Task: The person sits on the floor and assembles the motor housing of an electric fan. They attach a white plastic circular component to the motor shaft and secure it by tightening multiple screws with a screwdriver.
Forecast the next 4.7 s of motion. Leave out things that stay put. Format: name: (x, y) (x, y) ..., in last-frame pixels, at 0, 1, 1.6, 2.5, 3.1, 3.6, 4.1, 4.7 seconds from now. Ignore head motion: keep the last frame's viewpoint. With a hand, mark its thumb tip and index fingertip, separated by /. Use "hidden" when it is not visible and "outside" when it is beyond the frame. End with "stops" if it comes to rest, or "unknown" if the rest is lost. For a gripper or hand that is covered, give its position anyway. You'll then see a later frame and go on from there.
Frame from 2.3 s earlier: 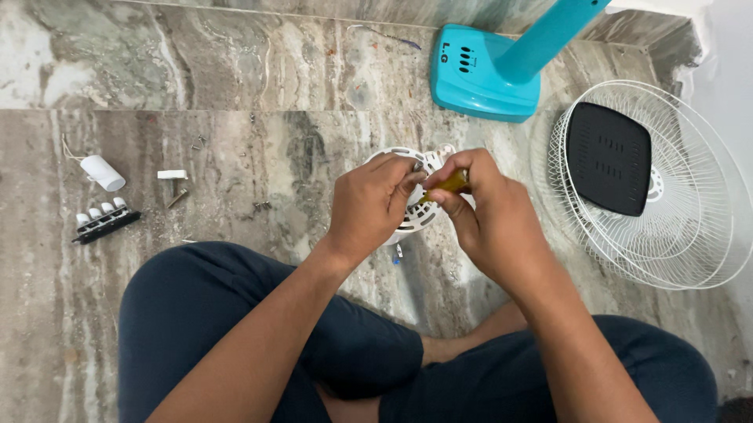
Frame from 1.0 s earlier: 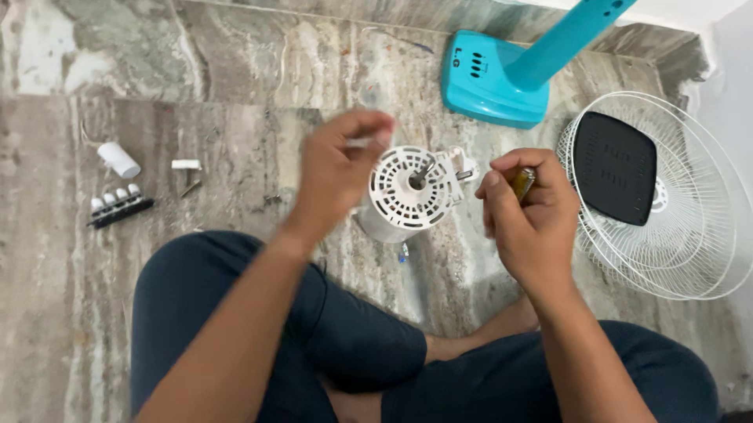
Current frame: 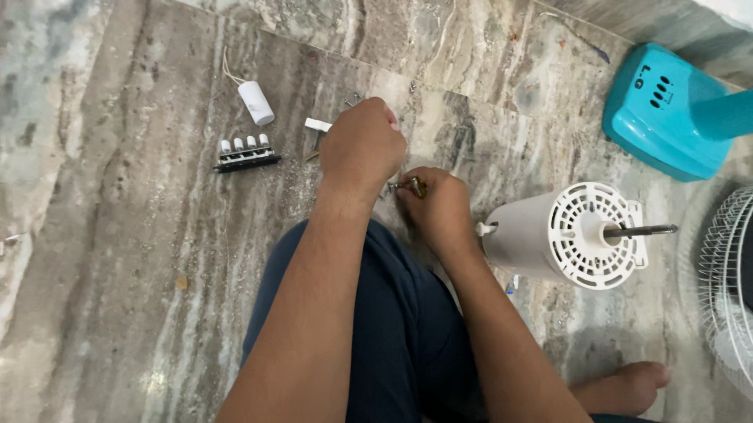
yellow screwdriver: (415, 186) (667, 254) (659, 250) (640, 263) (631, 264) (634, 272) (632, 277) (633, 266)
white fan motor housing with round slotted cover: (567, 236) (567, 236) (610, 234) (603, 234) (599, 236) stops
small metal screw: (392, 186) (621, 233) (614, 229) hidden hidden hidden hidden hidden
left hand: (389, 132)/(391, 129) (598, 169)/(588, 158) (667, 230)/(633, 227) (652, 226)/(634, 225) (642, 232)/(642, 228) (637, 231)/(633, 228) (633, 229)/(631, 226) (639, 234)/(635, 229)
right hand: (402, 193)/(407, 180) (627, 237)/(630, 230) (626, 241)/(625, 231) (611, 261)/(615, 244) (599, 266)/(600, 250) (601, 272)/(600, 254) (601, 277)/(599, 259) (604, 272)/(593, 255)

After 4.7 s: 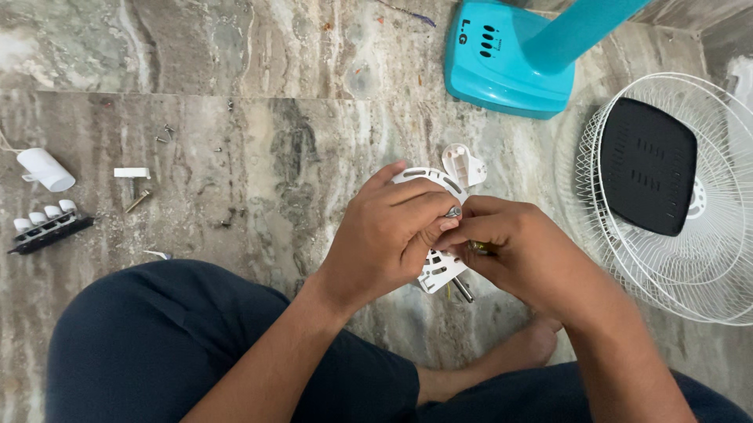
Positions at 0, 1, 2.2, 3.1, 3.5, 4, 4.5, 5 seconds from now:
yellow screwdriver: (481, 247) (476, 241) (498, 226) (515, 249) (516, 254) (502, 254) (506, 253) (478, 224)
left hand: (454, 221)/(454, 213) (456, 223)/(457, 212) (456, 224)/(457, 214) (446, 205)/(447, 197) (444, 201)/(445, 197) (443, 199)/(443, 193) (446, 203)/(445, 196) (448, 203)/(448, 199)
right hand: (455, 261)/(440, 246) (455, 257)/(458, 239) (465, 234)/(460, 232) (489, 260)/(479, 261) (489, 264)/(479, 264) (470, 263)/(462, 270) (483, 266)/(478, 268) (447, 234)/(445, 230)

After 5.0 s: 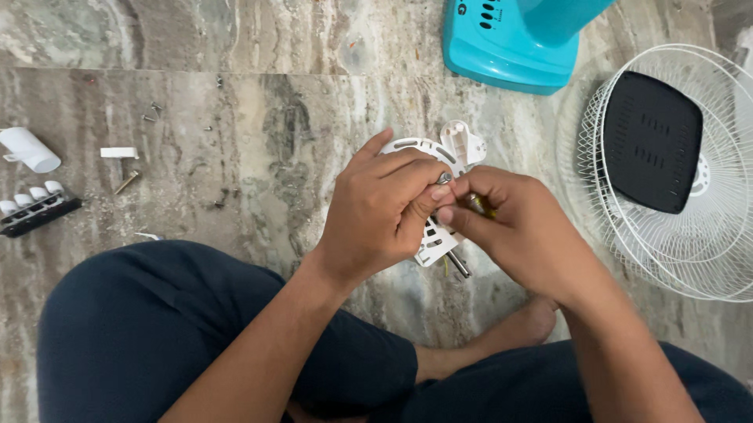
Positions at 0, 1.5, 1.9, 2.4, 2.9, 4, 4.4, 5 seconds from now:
yellow screwdriver: (476, 204) (474, 210) (460, 213) (514, 206) (551, 204) (492, 241) (486, 210) (477, 209)
right hand: (445, 216)/(443, 211) (442, 219)/(446, 215) (442, 220)/(456, 216) (480, 210)/(480, 198) (495, 205)/(527, 215) (450, 261)/(488, 265) (445, 216)/(451, 200) (447, 221)/(466, 226)

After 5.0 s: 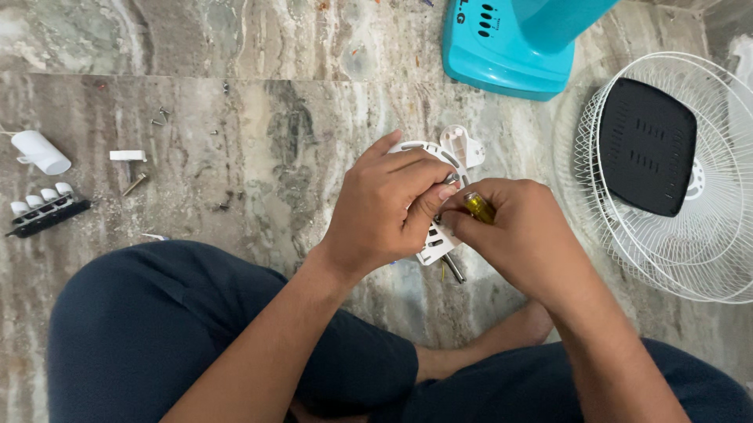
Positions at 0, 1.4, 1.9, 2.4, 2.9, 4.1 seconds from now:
yellow screwdriver: (478, 208) (563, 179) (496, 212) (496, 207) (492, 200) (481, 210)
right hand: (449, 219)/(467, 224) (594, 145)/(556, 149) (485, 197)/(495, 198) (488, 194)/(496, 192) (481, 206)/(495, 164) (500, 201)/(528, 186)

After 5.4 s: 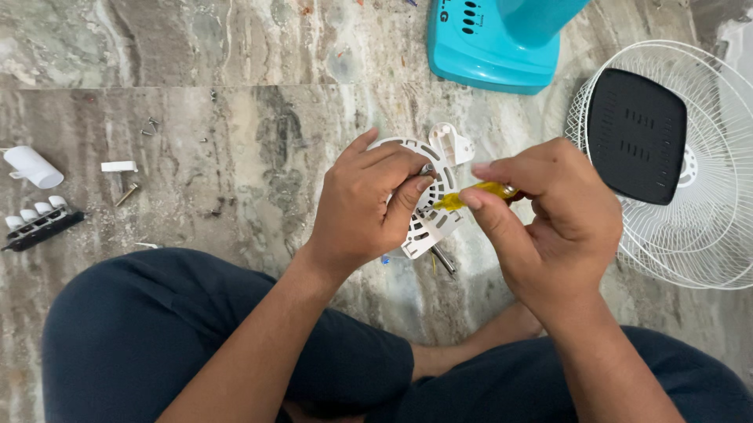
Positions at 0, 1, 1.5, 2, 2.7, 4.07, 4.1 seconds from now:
yellow screwdriver: (465, 197) (465, 192) (461, 198) (450, 200) (466, 192) stops
right hand: (467, 192)/(485, 155) (464, 191)/(493, 167) (465, 211)/(458, 165) (437, 214)/(437, 177) (436, 206)/(449, 161) (440, 204)/(453, 159) (444, 206)/(448, 161)

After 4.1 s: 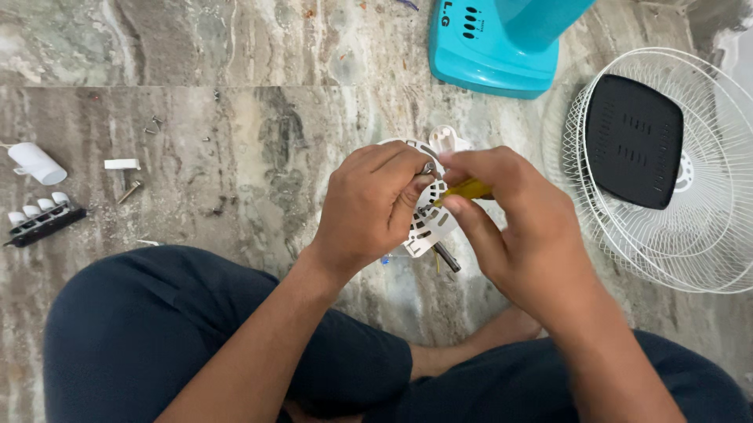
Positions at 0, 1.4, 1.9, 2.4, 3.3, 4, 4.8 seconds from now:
yellow screwdriver: (465, 192) (464, 181) (470, 192) (460, 207) (462, 192) (469, 196) (469, 180)
right hand: (447, 205)/(451, 160) (434, 192)/(452, 147) (452, 201)/(463, 178) (444, 221)/(436, 194) (448, 208)/(447, 169) (441, 200)/(459, 190) (447, 192)/(470, 166)

